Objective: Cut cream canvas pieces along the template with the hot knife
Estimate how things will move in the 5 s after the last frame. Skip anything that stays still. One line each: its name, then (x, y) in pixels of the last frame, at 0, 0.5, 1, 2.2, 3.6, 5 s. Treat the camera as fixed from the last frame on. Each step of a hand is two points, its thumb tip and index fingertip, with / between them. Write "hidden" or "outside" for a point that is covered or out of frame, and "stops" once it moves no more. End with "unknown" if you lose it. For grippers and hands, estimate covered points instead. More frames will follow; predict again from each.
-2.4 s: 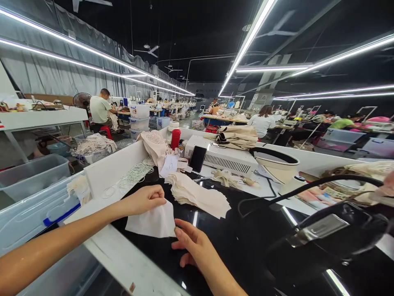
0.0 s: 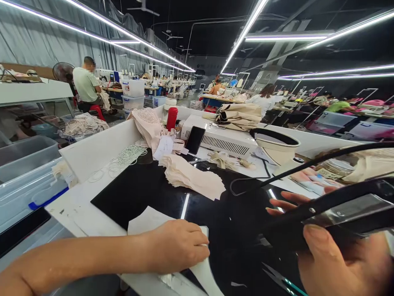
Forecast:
cream fabric piece: (161, 224) (158, 229) (155, 230) (151, 230) (150, 230) (143, 218)
black hot knife: hidden (305, 206) (306, 207) (299, 206) (296, 206) (350, 225)
left hand: (197, 246)/(193, 257) (205, 258)/(197, 260) (208, 260)/(200, 261) (200, 256)/(199, 258) (200, 255)/(197, 259) (188, 227)/(191, 225)

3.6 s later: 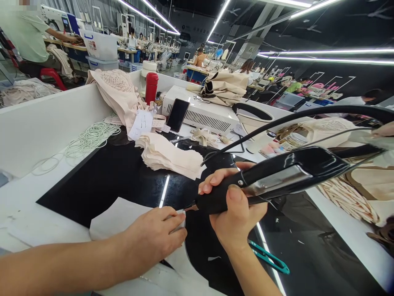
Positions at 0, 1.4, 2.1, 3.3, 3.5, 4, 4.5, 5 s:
cream fabric piece: (129, 216) (119, 207) (127, 209) (125, 207) (126, 207) (126, 207) (127, 204) (126, 203)
black hot knife: (274, 179) (323, 197) (334, 226) (319, 224) (358, 244) (339, 242) (342, 242) (345, 242)
left hand: (181, 232)/(178, 234) (169, 208)/(172, 205) (187, 261)/(188, 240) (182, 258)/(186, 236) (182, 256)/(186, 236) (180, 244)/(186, 237) (174, 227)/(178, 233) (171, 229)/(172, 235)
right hand: (228, 181)/(237, 166) (266, 194)/(271, 177) (263, 226)/(267, 197) (260, 220)/(266, 197) (275, 236)/(276, 203) (265, 239)/(272, 208) stops

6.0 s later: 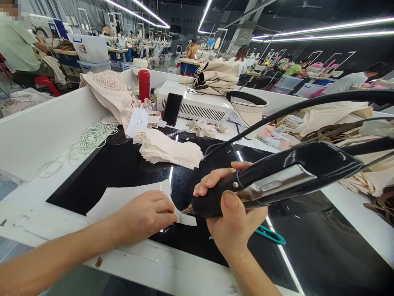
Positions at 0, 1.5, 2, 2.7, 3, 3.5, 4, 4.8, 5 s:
cream fabric piece: (129, 197) (129, 197) (129, 197) (169, 209) (164, 213) (157, 222) (153, 222) stops
black hot knife: (276, 179) (289, 196) (308, 201) (298, 183) (297, 181) (277, 175) (256, 176) (256, 179) (248, 180)
left hand: (172, 215)/(174, 222) (171, 220)/(173, 225) (170, 217)/(172, 226) (164, 210)/(167, 213) unknown
right hand: (221, 186)/(233, 167) (233, 202)/(242, 176) (243, 205)/(253, 180) (250, 182)/(261, 168) (252, 179)/(262, 166) (233, 177)/(244, 169) (218, 181)/(224, 168) (216, 184)/(223, 170) (210, 185)/(218, 172)

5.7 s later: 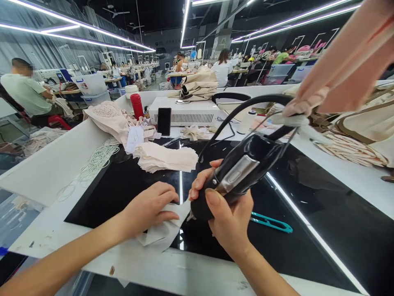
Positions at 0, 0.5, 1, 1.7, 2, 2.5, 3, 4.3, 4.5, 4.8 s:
black hot knife: (239, 173) (234, 172) (245, 182) (234, 167) (204, 153) (200, 152) (208, 157) (212, 165) stops
left hand: (179, 220)/(180, 205) (160, 215)/(169, 217) (167, 206)/(172, 206) (165, 210)/(171, 209) (166, 211)/(172, 209) (166, 210)/(171, 209) (166, 214)/(171, 210) (170, 221)/(176, 218) stops
right hand: (201, 184)/(211, 168) (200, 180)/(209, 165) (211, 193)/(217, 173) (199, 175)/(210, 162) (178, 160)/(190, 150) (175, 161)/(186, 151) (181, 165)/(192, 154) (184, 170)/(196, 163) (182, 171)/(194, 162) (180, 171)/(193, 164)

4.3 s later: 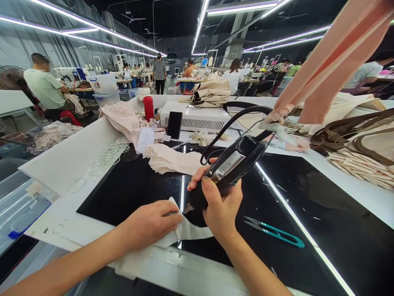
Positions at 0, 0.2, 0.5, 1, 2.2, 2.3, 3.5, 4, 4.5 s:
cream fabric piece: (174, 234) (174, 235) (174, 236) (172, 236) (161, 217) (161, 215) (161, 217) (186, 231) (184, 197)
black hot knife: (228, 171) (227, 171) (225, 170) (231, 175) (280, 195) (271, 189) (237, 183) (256, 164) (304, 160)
left hand: (177, 224)/(183, 221) (177, 224)/(183, 222) (176, 224)/(182, 222) (174, 224)/(180, 224) (181, 238)/(190, 236) (181, 238)/(191, 235) (182, 237)/(192, 233) (189, 221)/(186, 221) (185, 159)/(188, 158)
right hand: (200, 174)/(211, 168) (197, 174)/(208, 167) (195, 175)/(207, 169) (199, 180)/(212, 171) (233, 198)/(245, 183) (226, 194)/(239, 180) (204, 186)/(217, 174) (236, 183)/(255, 170) unknown

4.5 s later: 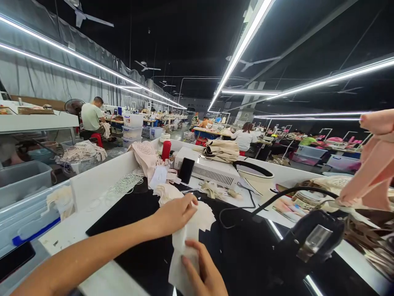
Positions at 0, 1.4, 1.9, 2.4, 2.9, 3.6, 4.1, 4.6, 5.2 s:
cream fabric piece: (185, 251) (184, 206) hidden hidden hidden hidden hidden hidden hidden
white paper note: (158, 177) (162, 169) (195, 193) (191, 197) (188, 204) (185, 202) stops
pale green rubber band: hidden hidden hidden hidden hidden hidden (133, 185) (157, 193) (193, 206)
left hand: (192, 207)/(194, 206) (162, 163)/(160, 163) (203, 195)/(194, 196) (182, 187)/(180, 188) (177, 199)/(177, 185) (153, 183)/(151, 181) (137, 187)/(135, 184) unknown

